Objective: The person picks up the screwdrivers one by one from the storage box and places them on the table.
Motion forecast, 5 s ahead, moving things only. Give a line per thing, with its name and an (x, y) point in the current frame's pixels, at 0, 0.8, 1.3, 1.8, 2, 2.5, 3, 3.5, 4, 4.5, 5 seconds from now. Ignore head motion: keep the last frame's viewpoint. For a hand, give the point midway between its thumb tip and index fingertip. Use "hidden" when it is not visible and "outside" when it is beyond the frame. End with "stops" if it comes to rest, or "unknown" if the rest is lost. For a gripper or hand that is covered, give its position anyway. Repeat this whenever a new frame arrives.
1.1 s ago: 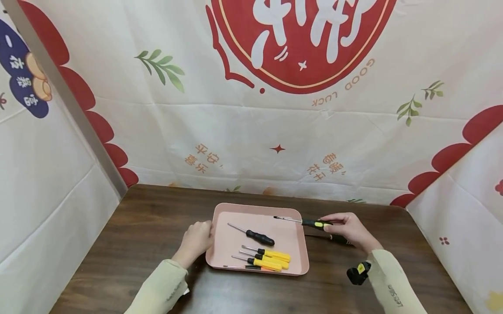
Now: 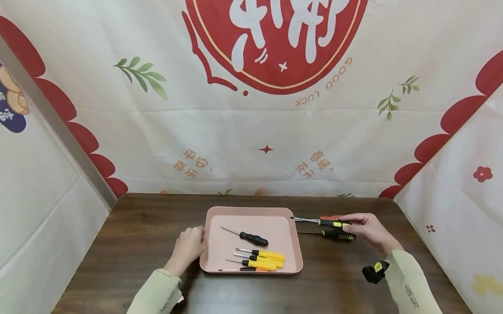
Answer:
black and yellow flathead screwdriver: (323, 222) (330, 230) (328, 235) (327, 239) (327, 240) (326, 241) (326, 239) (325, 240) (325, 240) (318, 238) (318, 238)
right hand: (348, 224) (356, 231) (353, 235) (350, 239) (349, 240) (350, 241) (349, 241) (348, 242) (349, 240) (350, 226) (324, 215)

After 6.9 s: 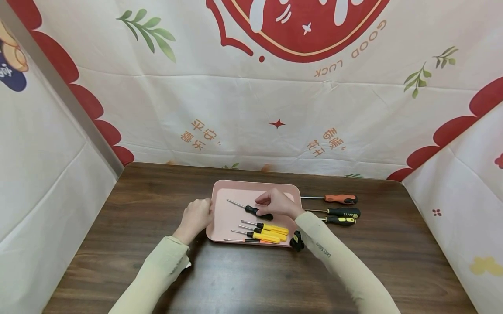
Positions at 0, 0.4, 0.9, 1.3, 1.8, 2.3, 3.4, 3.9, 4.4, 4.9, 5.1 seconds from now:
black-handled screwdriver: (251, 209) (250, 210) (250, 209) (251, 210) (253, 206) (264, 202) (304, 206) (318, 214) (330, 220) (337, 224) (334, 226)
right hand: (264, 207) (263, 212) (264, 215) (265, 213) (269, 208) (282, 202) (323, 208) (337, 215) (349, 221) (357, 226) (354, 227)

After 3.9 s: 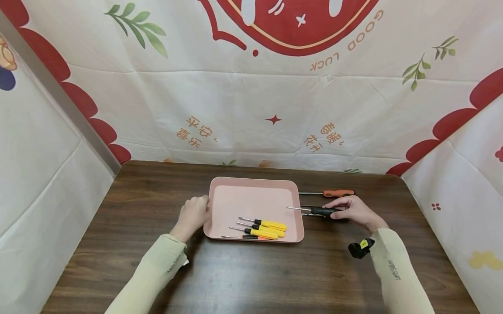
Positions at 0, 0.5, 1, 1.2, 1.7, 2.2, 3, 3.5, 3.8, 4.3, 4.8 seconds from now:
black-handled screwdriver: (316, 210) (328, 216) (335, 221) (332, 222) (330, 226) (330, 227) (331, 228) (330, 227) (330, 227) (331, 227) (327, 227)
right hand: (335, 211) (347, 217) (355, 222) (352, 223) (349, 226) (349, 228) (349, 229) (349, 229) (349, 229) (353, 228) (353, 218)

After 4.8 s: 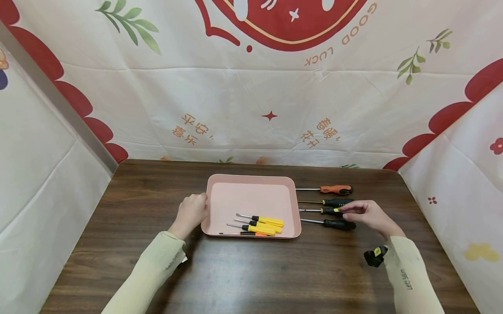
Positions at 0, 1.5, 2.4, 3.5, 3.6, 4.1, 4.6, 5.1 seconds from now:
left hand: (212, 206) (212, 206) (213, 205) (245, 205) (250, 208) (263, 221) (265, 227) (262, 228)
right hand: (349, 213) (306, 207) stops

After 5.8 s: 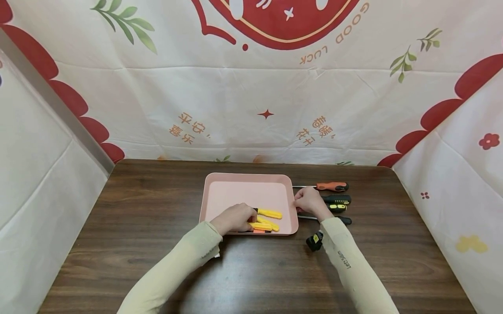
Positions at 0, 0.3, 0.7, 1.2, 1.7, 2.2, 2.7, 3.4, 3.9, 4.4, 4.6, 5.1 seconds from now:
small yellow screwdriver: (251, 225) (251, 221) (249, 216) (234, 204) (212, 194) (189, 188) (176, 187) (172, 185) stops
left hand: (260, 227) (261, 224) (262, 220) (248, 207) (228, 196) (207, 191) (196, 189) stops

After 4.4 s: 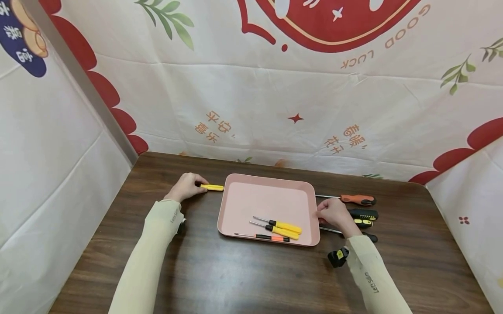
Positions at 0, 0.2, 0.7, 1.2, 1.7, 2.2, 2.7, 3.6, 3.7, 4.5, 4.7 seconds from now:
left hand: (216, 187) (216, 188) (216, 186) (217, 186) (217, 185) (221, 178) (244, 177) (286, 205) (289, 209) (293, 221) (292, 223)

